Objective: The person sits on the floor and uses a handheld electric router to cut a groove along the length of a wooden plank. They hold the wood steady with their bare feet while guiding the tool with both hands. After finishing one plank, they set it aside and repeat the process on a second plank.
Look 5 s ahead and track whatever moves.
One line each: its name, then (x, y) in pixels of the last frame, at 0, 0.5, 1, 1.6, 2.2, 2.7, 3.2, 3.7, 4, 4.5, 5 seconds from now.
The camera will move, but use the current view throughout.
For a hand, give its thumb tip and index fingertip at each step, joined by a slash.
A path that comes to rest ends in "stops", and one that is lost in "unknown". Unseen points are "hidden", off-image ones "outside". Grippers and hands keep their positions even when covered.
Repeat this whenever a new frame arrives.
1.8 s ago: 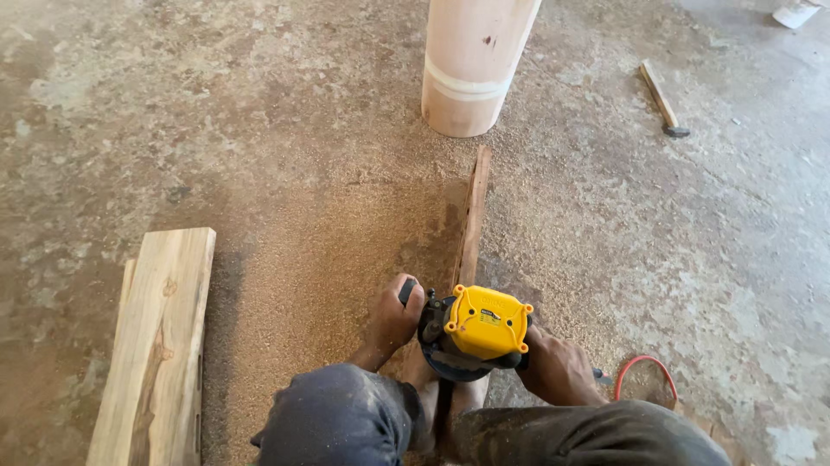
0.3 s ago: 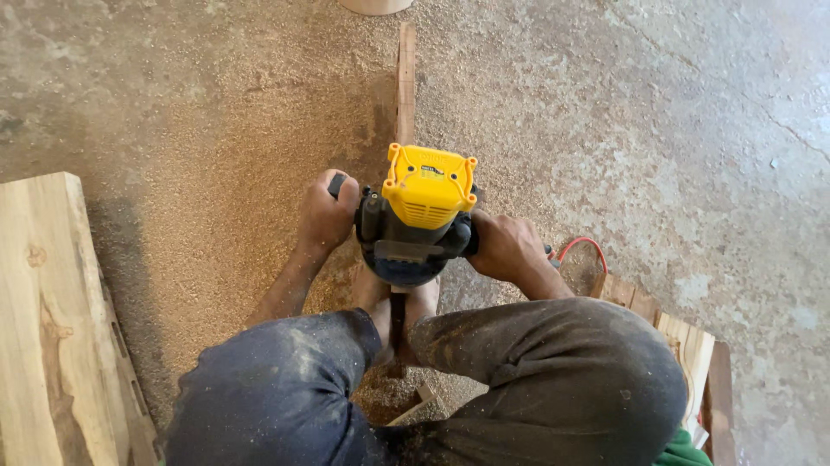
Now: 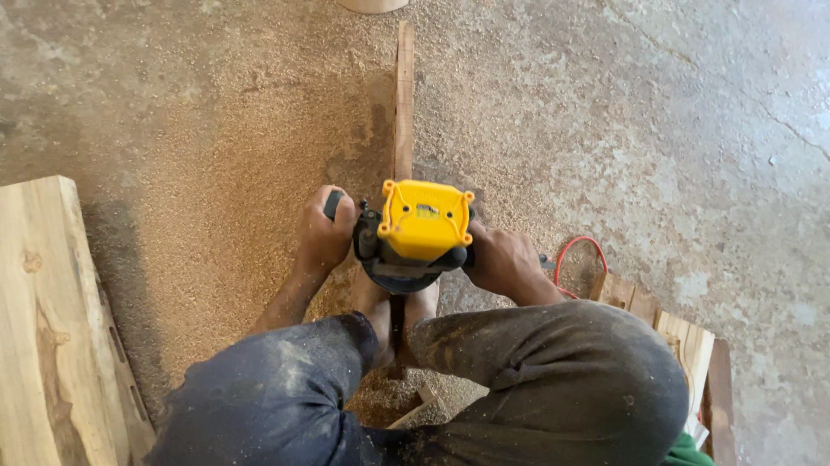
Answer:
yellow and black electric router: (416, 236) (418, 245) (417, 241) (415, 235) (417, 218) (416, 223) (415, 221) (414, 229) (414, 189) stops
left hand: (347, 200)/(347, 202) (346, 205)/(346, 206) (346, 203)/(347, 204) (344, 201)/(345, 203) (347, 184)/(348, 187) (346, 188)/(347, 191) (345, 188)/(346, 191) (344, 191)/(345, 194) (344, 161)/(344, 167) stops
right hand: (464, 250)/(475, 241) (461, 251)/(469, 238) (461, 248)/(470, 237) (459, 245)/(468, 230) (459, 237)/(471, 230) (463, 242)/(473, 227) (459, 236)/(469, 226) (458, 233)/(468, 224) (460, 219)/(471, 209) stops

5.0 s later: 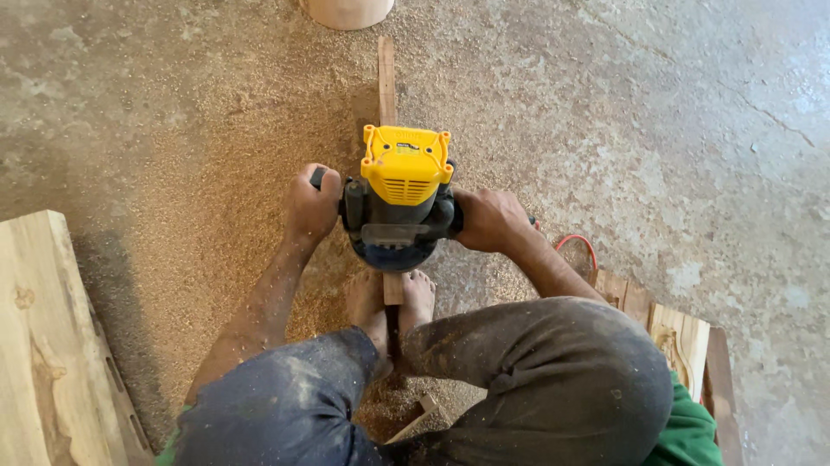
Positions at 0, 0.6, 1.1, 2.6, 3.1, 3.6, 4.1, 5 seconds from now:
yellow and black electric router: (401, 194) (403, 191) (403, 193) (401, 251) (399, 262) (402, 188) stops
left hand: (330, 174)/(329, 179) (331, 169)/(332, 176) (333, 174)/(335, 181) (331, 224)/(332, 223) (329, 235)/(330, 239) (330, 171)/(331, 180) (328, 161)/(327, 170) (327, 162)/(329, 170)
right hand: (448, 224)/(459, 211) (448, 221)/(460, 210) (445, 220)/(455, 208) (449, 256)/(459, 253) (448, 260)/(457, 258) (441, 221)/(451, 194) (449, 205)/(453, 183) (446, 205)/(460, 194)

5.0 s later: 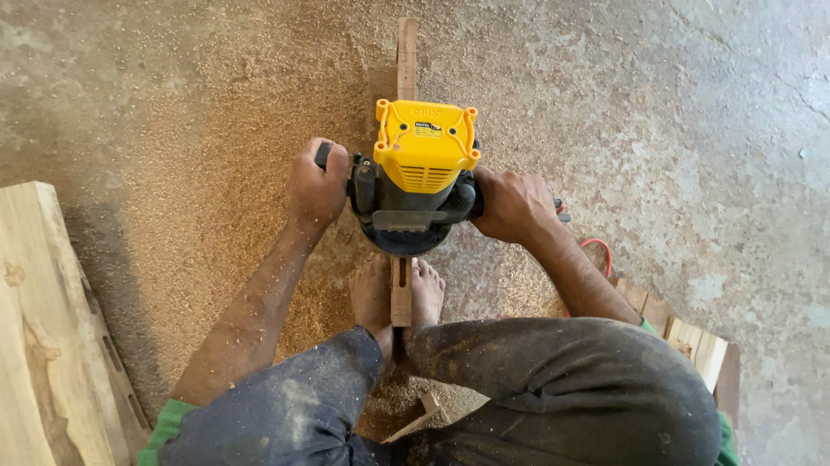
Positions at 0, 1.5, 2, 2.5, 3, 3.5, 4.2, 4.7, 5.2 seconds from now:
yellow and black electric router: (416, 175) (420, 204) (422, 222) (420, 244) (417, 207) (420, 198) (420, 229) (420, 217) (417, 217)
narrow reddish wooden plank: (403, 172) (403, 172) (405, 190) (401, 197) (402, 205) stops
left hand: (338, 147)/(339, 155) (341, 170)/(342, 172) (342, 190)/(344, 191) (340, 206)/(341, 206) (338, 178)/(340, 184) (339, 171)/(341, 175) (341, 192)/(341, 194) (342, 184)/(341, 187) (340, 181)/(341, 186)
right hand: (464, 202)/(480, 191) (469, 217)/(478, 203) (468, 237)/(479, 222) (466, 253)/(479, 237) (466, 233)/(473, 220) (467, 226)/(477, 216) (467, 237)/(476, 223) (466, 236)/(475, 215) (462, 233)/(473, 217)

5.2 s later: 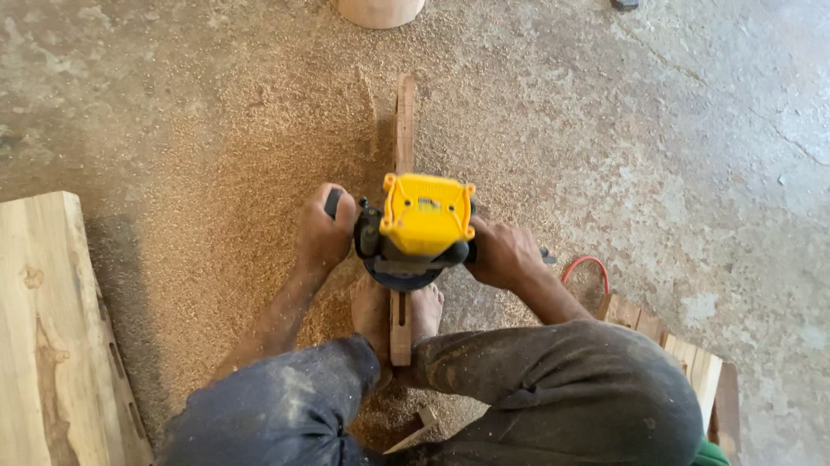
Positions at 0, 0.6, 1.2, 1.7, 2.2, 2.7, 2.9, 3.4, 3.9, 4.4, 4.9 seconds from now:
yellow and black electric router: (418, 230) (418, 233) (419, 233) (419, 221) (419, 211) (420, 202) (419, 224) (418, 223) stops
left hand: (346, 195)/(346, 200) (347, 195)/(347, 197) (347, 194)/(348, 197) (349, 186)/(349, 189) (347, 179)/(349, 184) (348, 172)/(349, 177) (347, 189)/(347, 190) (346, 186)/(348, 190) (348, 183)/(348, 186) stops
right hand: (460, 247)/(470, 233) (461, 247)/(471, 232) (462, 245)/(471, 231) (463, 240)/(470, 224) (462, 235)/(472, 225) (464, 230)/(473, 219) (464, 239)/(472, 226) (464, 235)/(472, 225) (461, 235)/(469, 222) (462, 233)/(468, 215) (458, 226)/(466, 212)

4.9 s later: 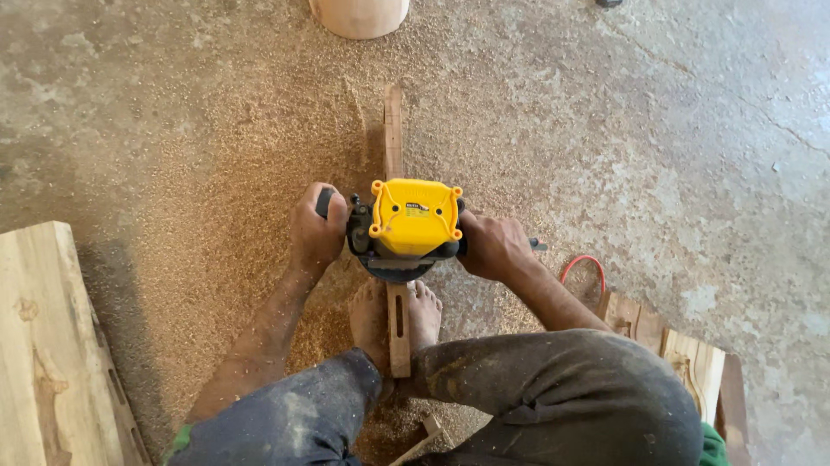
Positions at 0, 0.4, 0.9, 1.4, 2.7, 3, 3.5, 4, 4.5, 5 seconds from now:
yellow and black electric router: (409, 228) (410, 208) (414, 202) (412, 200) (408, 247) (409, 283) (410, 246) (409, 190) stops
left hand: (338, 192)/(338, 196) (340, 178)/(340, 185) (342, 172)/(341, 176) (340, 172)/(341, 178) (340, 216)/(341, 217) (338, 252)/(340, 252) (338, 218)/(341, 223) (336, 170)/(335, 182) stops
right hand: (453, 234)/(460, 219) (451, 223)/(465, 223) (458, 227)/(468, 220) (455, 225)/(463, 214) (452, 252)/(460, 248) (456, 282)/(462, 274) (458, 251)/(461, 239) (445, 226)/(464, 206) (448, 222)/(461, 205) (450, 221)/(462, 208)

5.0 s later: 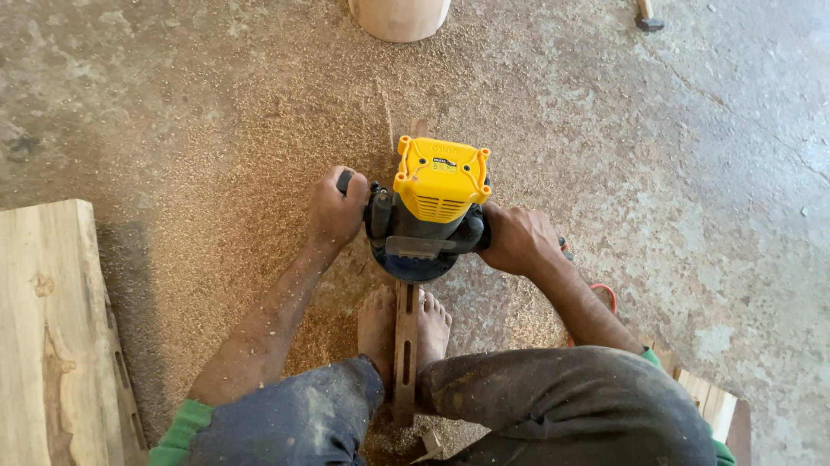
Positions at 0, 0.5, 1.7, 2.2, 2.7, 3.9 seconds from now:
yellow and black electric router: (429, 206) (431, 209) (433, 234) (432, 227) (433, 199) (432, 235)
left hand: (358, 175)/(357, 181) (359, 178)/(358, 183) (358, 199)/(358, 199) (358, 191)/(357, 195) (359, 174)/(357, 187) (359, 195)/(358, 200)

